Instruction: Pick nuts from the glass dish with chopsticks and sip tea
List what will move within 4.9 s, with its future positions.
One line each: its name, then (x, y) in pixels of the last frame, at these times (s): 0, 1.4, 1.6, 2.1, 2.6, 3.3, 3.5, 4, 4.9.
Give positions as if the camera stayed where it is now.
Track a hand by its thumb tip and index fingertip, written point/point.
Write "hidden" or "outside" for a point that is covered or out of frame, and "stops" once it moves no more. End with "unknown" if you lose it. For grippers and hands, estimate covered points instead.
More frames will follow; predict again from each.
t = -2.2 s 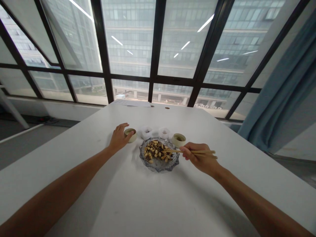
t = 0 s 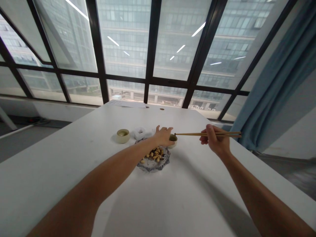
pair of wooden chopsticks: (207, 134) (191, 146) (182, 149) (191, 146) (186, 154) (184, 153) (184, 153) (188, 151) (185, 157)
left hand: (174, 144)/(174, 129) (136, 128)/(136, 124) (126, 131)/(122, 125) (128, 132)/(123, 128) stops
right hand: (207, 124)/(202, 133) (181, 138)/(184, 150) (172, 145)/(179, 156) (183, 136)/(183, 149) (174, 148)/(183, 159) (172, 151)/(177, 158) (172, 150)/(178, 158) (176, 146)/(182, 156) (173, 155)/(181, 163)

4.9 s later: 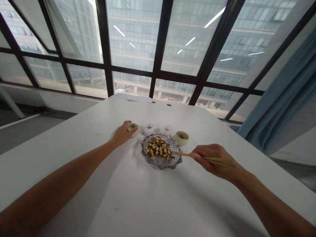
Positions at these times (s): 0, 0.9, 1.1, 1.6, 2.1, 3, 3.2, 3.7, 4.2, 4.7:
pair of wooden chopsticks: (203, 158) (215, 136) (229, 133) (232, 133) (216, 136) (203, 149) (200, 149) (207, 147) (203, 146) (193, 146)
left hand: (136, 127)/(131, 122) (139, 126)/(134, 118) (167, 135)/(165, 122) (181, 145)/(184, 128) (182, 145)/(184, 128) (138, 122)/(137, 119) (134, 125)/(131, 119) (136, 127)/(130, 121) stops
right hand: (190, 154)/(195, 163) (216, 122)/(210, 135) (224, 121)/(217, 132) (231, 119)/(221, 131) (209, 130)/(209, 138) (192, 141)/(199, 156) (185, 142)/(196, 156) (196, 139)/(199, 152) (192, 140)/(198, 152) (200, 137)/(195, 145)

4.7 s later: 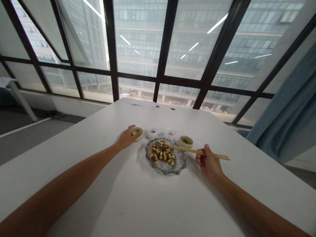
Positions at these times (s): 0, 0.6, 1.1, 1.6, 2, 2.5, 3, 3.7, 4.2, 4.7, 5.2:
pair of wooden chopsticks: (197, 151) (201, 153) (200, 154) (198, 152) (201, 151) (177, 135) (201, 152) (198, 150) (200, 154) (200, 154) (204, 155)
left hand: (141, 132)/(135, 126) (142, 140)/(137, 128) (141, 136)/(134, 126) (143, 132)/(136, 122) (153, 135)/(153, 122) (153, 136)/(155, 123) (153, 134)/(151, 124) (140, 136)/(133, 124) stops
right hand: (205, 142)/(200, 150) (208, 145)/(199, 152) (208, 146)/(199, 153) (209, 143)/(200, 152) (212, 143)/(200, 150) (172, 132)/(173, 137) (196, 139)/(195, 152) (191, 144)/(190, 151) (207, 143)/(198, 152) (208, 146)/(199, 153) (212, 147)/(202, 153)

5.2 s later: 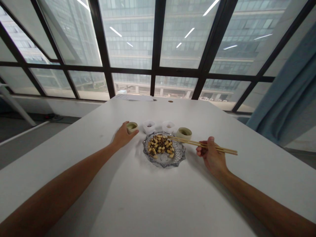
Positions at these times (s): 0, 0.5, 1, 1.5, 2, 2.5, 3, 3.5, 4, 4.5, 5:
pair of wooden chopsticks: (202, 145) (198, 149) (199, 155) (199, 152) (199, 147) (198, 154) (186, 133) (191, 130) (194, 139) (196, 148) (200, 147)
left hand: (137, 130)/(130, 122) (137, 131)/(130, 122) (138, 131)/(130, 123) (137, 135)/(134, 122) (137, 130)/(128, 122) (143, 128)/(136, 117) (151, 129)/(151, 115) (150, 129)/(150, 117) (145, 128)/(141, 120) (137, 132)/(126, 122) (136, 132)/(128, 123)
right hand: (211, 137)/(201, 143) (203, 142)/(194, 147) (195, 148)/(190, 153) (197, 143)/(191, 148) (200, 139)/(194, 145) (196, 147)/(189, 151) (181, 130)/(179, 134) (187, 121)/(182, 131) (186, 134)/(187, 142) (202, 139)/(195, 146) (207, 139)/(197, 145)

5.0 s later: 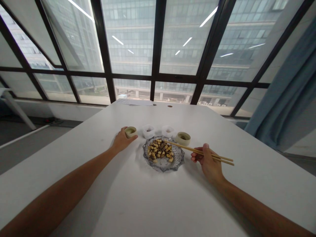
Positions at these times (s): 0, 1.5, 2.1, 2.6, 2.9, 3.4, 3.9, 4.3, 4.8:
pair of wooden chopsticks: (198, 151) (201, 157) (201, 154) (193, 147) (160, 135) (188, 149) (188, 139) (187, 144) (194, 144)
left hand: (136, 135)/(128, 127) (138, 141)/(135, 127) (139, 141)/(136, 128) (140, 141)/(137, 128) (142, 142)/(137, 128) (141, 140)/(135, 130) stops
right hand: (205, 143)/(195, 149) (196, 148)/(190, 157) (196, 146)/(191, 154) (193, 138)/(184, 145) (154, 130)/(155, 138) (182, 139)/(181, 151) (187, 129)/(183, 139) (179, 136)/(178, 145) (193, 134)/(187, 142)

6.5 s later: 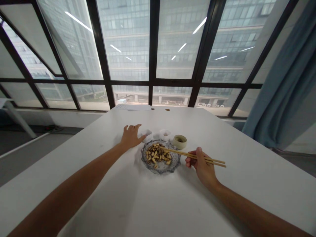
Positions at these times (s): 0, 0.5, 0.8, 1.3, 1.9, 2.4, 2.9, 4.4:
pair of wooden chopsticks: (193, 156) (192, 157) (186, 146) (188, 139) (194, 141) (188, 145) (196, 148) (193, 155)
left hand: (144, 136)/(141, 126) (145, 137)/(150, 126) (148, 139)/(150, 127) (150, 139)/(148, 128) (140, 141)/(137, 131) (137, 139)/(130, 130) (137, 140)/(130, 130) (137, 140)/(128, 131)
right hand: (198, 148)/(189, 154) (197, 149)/(189, 155) (190, 140)/(182, 145) (182, 129)/(178, 140) (189, 132)/(186, 142) (186, 135)/(184, 145) (201, 137)/(194, 148) (197, 143)/(193, 154)

